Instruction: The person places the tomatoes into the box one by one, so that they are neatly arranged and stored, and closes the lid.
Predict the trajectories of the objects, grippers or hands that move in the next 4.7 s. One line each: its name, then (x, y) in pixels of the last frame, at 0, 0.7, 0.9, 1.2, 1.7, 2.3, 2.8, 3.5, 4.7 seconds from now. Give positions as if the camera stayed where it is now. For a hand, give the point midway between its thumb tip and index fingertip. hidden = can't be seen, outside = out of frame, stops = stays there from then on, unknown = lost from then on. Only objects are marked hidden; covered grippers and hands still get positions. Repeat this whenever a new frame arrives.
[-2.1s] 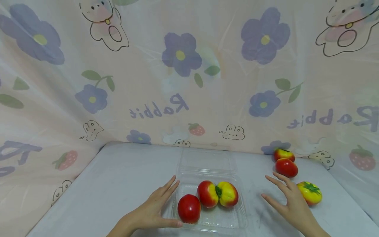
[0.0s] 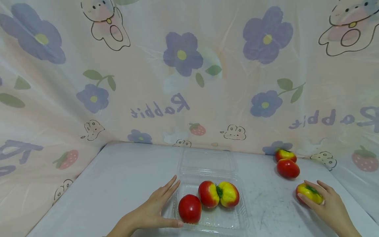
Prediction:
red and yellow tomato: (309, 194) (309, 194) (306, 194) (302, 193) (293, 189) (287, 187) (282, 185) (274, 185) (263, 187)
right hand: (307, 189) (306, 193) (304, 193) (300, 192) (291, 189) (285, 188) (280, 187) (273, 190) (262, 191)

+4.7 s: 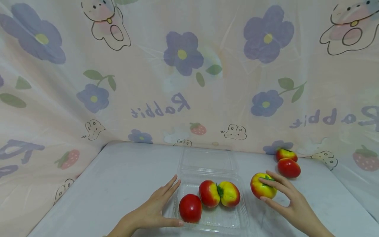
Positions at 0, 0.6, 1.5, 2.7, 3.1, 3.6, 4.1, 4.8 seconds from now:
red and yellow tomato: (264, 186) (257, 189) (250, 197) (239, 213) (235, 212) (229, 214) stops
right hand: (262, 190) (257, 192) (253, 201) (242, 211) (241, 211) (236, 210) (239, 202) (252, 185)

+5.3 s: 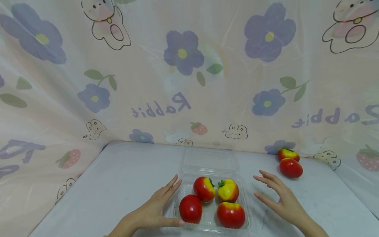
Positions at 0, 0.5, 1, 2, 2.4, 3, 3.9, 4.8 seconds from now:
right hand: (256, 186) (260, 186) (266, 182) (276, 175) (278, 172) (284, 170) (287, 166) (288, 166)

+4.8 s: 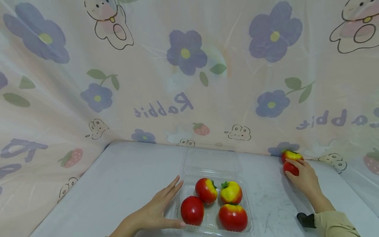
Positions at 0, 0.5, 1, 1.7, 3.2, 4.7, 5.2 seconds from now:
red and yellow tomato: (294, 169) (293, 169) (292, 167) (290, 165) (278, 167) (269, 170) (266, 172)
right hand: (292, 168) (291, 169) (289, 167) (286, 165) (274, 168) (265, 175) (262, 177)

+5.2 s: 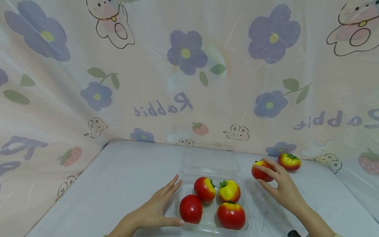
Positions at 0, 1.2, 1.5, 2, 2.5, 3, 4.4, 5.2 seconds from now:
red and yellow tomato: (264, 171) (255, 174) (253, 174) (248, 176) (242, 178) (237, 180) (219, 192) (209, 209)
right hand: (260, 176) (253, 181) (250, 181) (245, 184) (240, 187) (234, 189) (218, 200) (210, 218)

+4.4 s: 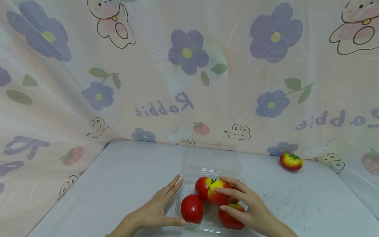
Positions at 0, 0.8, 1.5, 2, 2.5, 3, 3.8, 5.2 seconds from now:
red and yellow tomato: (220, 192) (211, 209) (211, 207) (211, 209) stops
right hand: (219, 200) (211, 218) (211, 212) (211, 215) (211, 209) (224, 199) (246, 188) (273, 173)

